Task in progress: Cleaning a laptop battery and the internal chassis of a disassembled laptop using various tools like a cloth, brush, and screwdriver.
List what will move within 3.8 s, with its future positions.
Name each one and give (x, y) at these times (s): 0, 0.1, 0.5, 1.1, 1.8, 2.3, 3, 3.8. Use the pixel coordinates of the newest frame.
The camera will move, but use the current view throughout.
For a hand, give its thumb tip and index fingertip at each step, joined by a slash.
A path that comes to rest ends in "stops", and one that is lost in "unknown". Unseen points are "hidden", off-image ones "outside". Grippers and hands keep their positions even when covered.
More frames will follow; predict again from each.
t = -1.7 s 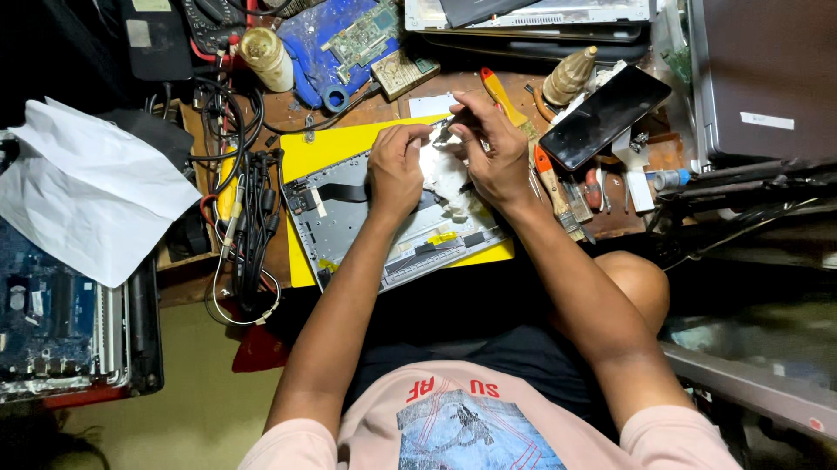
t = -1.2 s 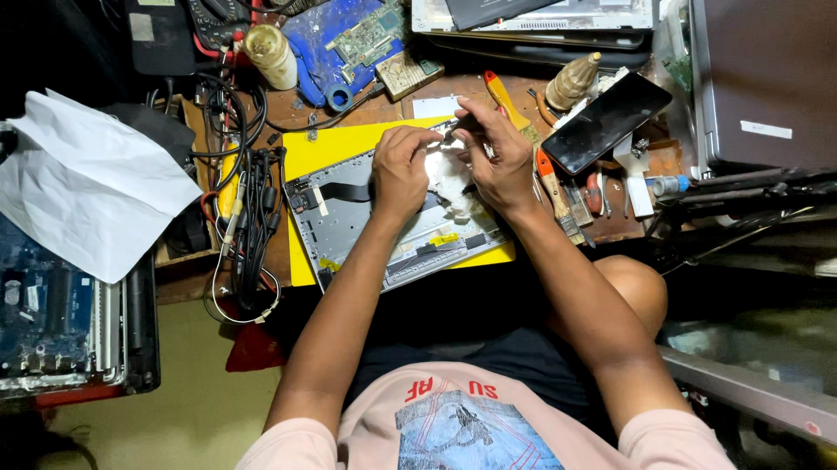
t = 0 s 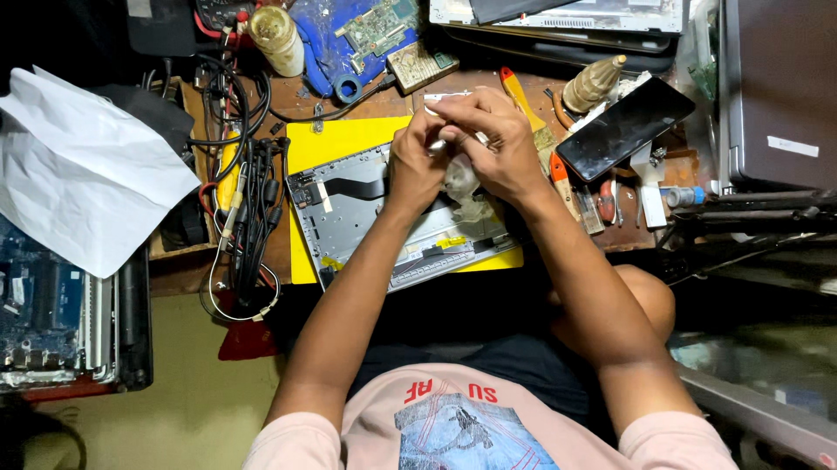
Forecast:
dark-handled screwdriver: (445, 131) (445, 130) (455, 119) (448, 130) (455, 122) (452, 126) (463, 118) (492, 112)
left hand: (465, 137)/(444, 135) (461, 134)/(455, 138) (441, 139)/(455, 130) (458, 135)/(459, 123) (442, 140)/(460, 121) (460, 139)/(446, 134) (452, 144)/(448, 123) (441, 128)/(441, 134)
right hand: (444, 127)/(435, 102) (475, 140)/(438, 102) (473, 126)/(444, 88) (475, 139)/(443, 102) (467, 124)/(449, 93) (449, 128)/(442, 101) (462, 129)/(465, 81) (484, 117)/(503, 72)

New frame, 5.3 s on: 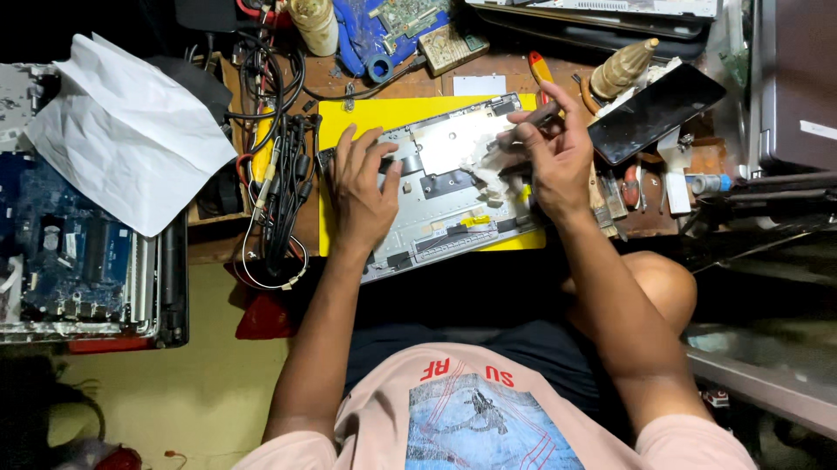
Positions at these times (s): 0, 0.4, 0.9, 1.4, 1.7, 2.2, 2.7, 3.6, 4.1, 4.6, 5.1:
dark-handled screwdriver: (531, 121) (456, 135) (436, 143) (425, 143) (417, 137) (415, 132) (400, 137) (416, 139) (410, 130) (418, 131) (421, 134)
left hand: (396, 164)/(394, 150) (414, 179)/(407, 148) (410, 176)/(405, 155) (413, 178)/(406, 160) (409, 199)/(406, 164) (408, 186)/(406, 158) (412, 183)/(410, 137) (413, 181)/(406, 161) (402, 192)/(404, 152) (435, 134)/(412, 130) (437, 138)/(417, 105)
right hand: (524, 123)/(544, 84) (446, 131)/(468, 86) (427, 141)/(449, 97) (408, 140)/(408, 105) (416, 148)/(410, 113) (434, 140)/(403, 97) (389, 142)/(387, 109) (413, 128)/(396, 108) (404, 134)/(399, 97) (414, 132)/(405, 103) (440, 133)/(406, 105)

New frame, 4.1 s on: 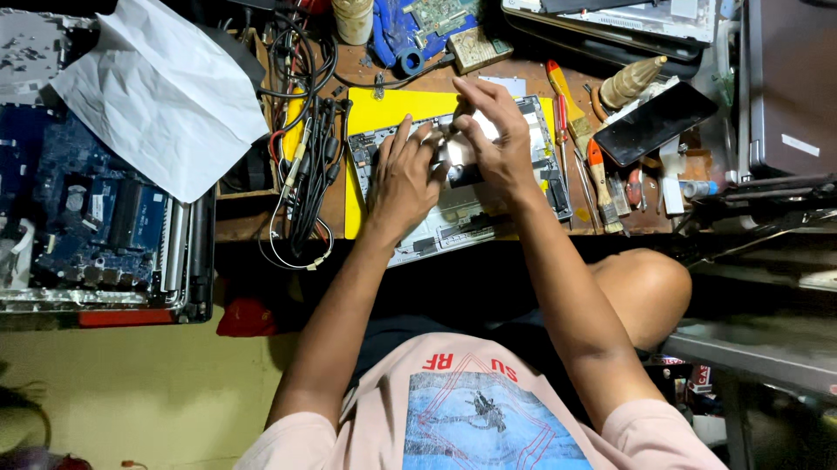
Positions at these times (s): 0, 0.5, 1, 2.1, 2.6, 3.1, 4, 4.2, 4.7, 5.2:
dark-handled screwdriver: (460, 114) (462, 117) (463, 121) (462, 117) (487, 119) (519, 140) (483, 193) (481, 192) (488, 197) (488, 197)
crumpled white cloth: hidden hidden hidden hidden hidden hidden (521, 150) (521, 150) (523, 154) (560, 157)
left hand: (433, 179)/(437, 140) (469, 124)/(448, 119) (469, 129)/(454, 96) (449, 168)/(441, 127) (447, 154)/(444, 132) (459, 167)/(452, 167) (455, 194)/(455, 187) (449, 194)/(456, 186) (455, 203)/(461, 191) (461, 202)/(461, 192)
right hand: (459, 116)/(457, 81) (460, 117)/(458, 88) (483, 120)/(459, 90) (450, 131)/(465, 73) (485, 128)/(504, 82) (505, 146)/(542, 109) (480, 200)/(495, 181) (484, 199)/(498, 181) (513, 171)/(531, 156) (562, 159)/(567, 158)

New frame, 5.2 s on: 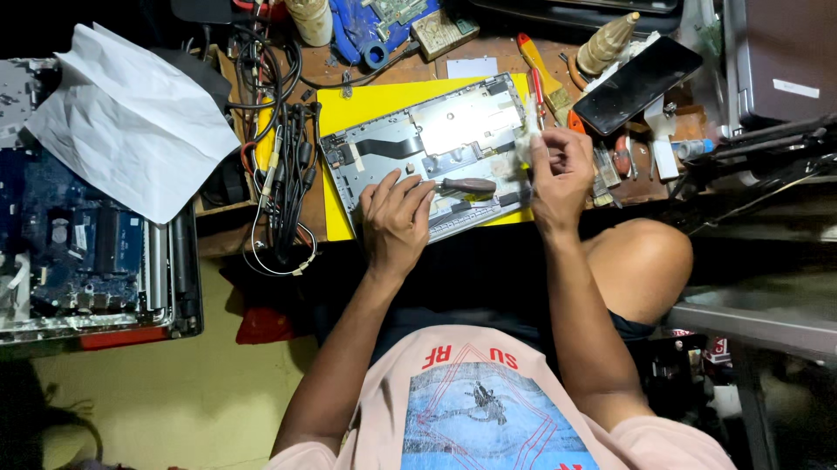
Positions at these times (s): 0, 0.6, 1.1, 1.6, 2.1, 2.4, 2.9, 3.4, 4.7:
crumpled white cloth: (527, 136) (598, 118) stops
left hand: (434, 193)/(433, 184) (437, 166)/(430, 153) (450, 151)/(447, 110) (460, 147)/(445, 121) (454, 148)/(447, 125) stops
right hand: (533, 137)/(539, 136) (509, 154)/(510, 151) (508, 158)/(509, 161) (509, 157)/(509, 160) (536, 139)/(529, 135) (533, 124)/(526, 124) (533, 123)/(522, 124) (536, 122)/(524, 121) (508, 149)/(510, 152)

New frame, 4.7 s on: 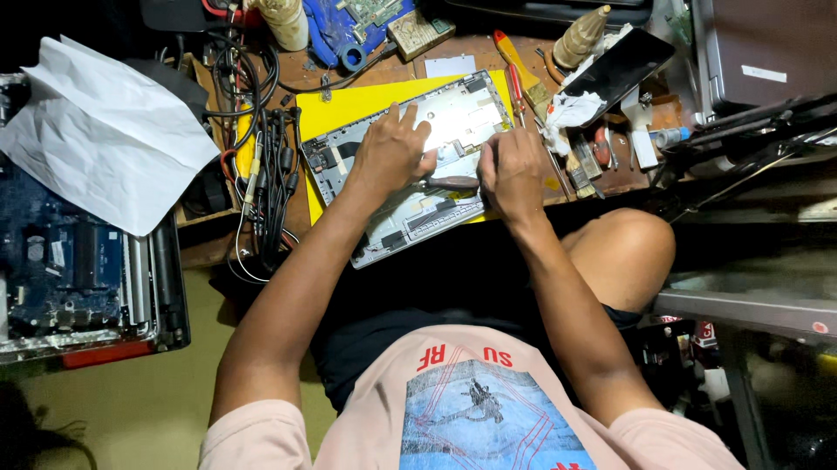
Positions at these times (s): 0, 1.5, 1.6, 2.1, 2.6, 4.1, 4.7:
left hand: (434, 146)/(422, 130) (433, 145)/(422, 133) (432, 145)/(421, 133) (432, 145)/(423, 135) (434, 146)/(424, 136) (424, 151)/(401, 123) (421, 150)/(401, 126)
right hand: (488, 147)/(491, 149) (505, 141)/(498, 136) (503, 139)/(497, 136) (487, 134)/(483, 134) (495, 136)/(494, 132) (521, 124)/(523, 112) (533, 159)/(539, 162)

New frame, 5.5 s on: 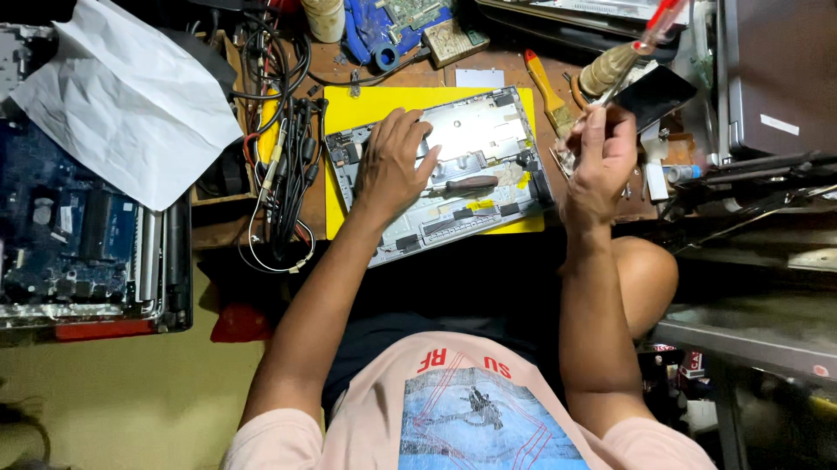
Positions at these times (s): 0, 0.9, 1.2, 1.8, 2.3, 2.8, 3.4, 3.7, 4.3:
dark-handled screwdriver: (468, 184) (468, 184) (468, 184) (461, 187) (465, 159) (469, 164) (478, 172) (485, 169) (487, 164)
red-handled screwdriver: (651, 35) (605, 45) (553, 109) (542, 123) stops
left hand: (439, 149)/(430, 132) (435, 145)/(427, 130) (435, 146)/(427, 129) (435, 145)/(427, 133) (433, 145)/(425, 133) (425, 145)/(428, 138) (439, 188)/(437, 191) (452, 186)/(443, 182) (464, 163)/(458, 156)
right hand: (598, 114)/(589, 107) (599, 63)/(573, 57) (543, 114)/(551, 100) (473, 198)/(472, 181) (453, 173)/(452, 149) (453, 172)/(460, 160) (468, 166)/(476, 159) (479, 163)/(483, 159) (484, 156)/(489, 153)

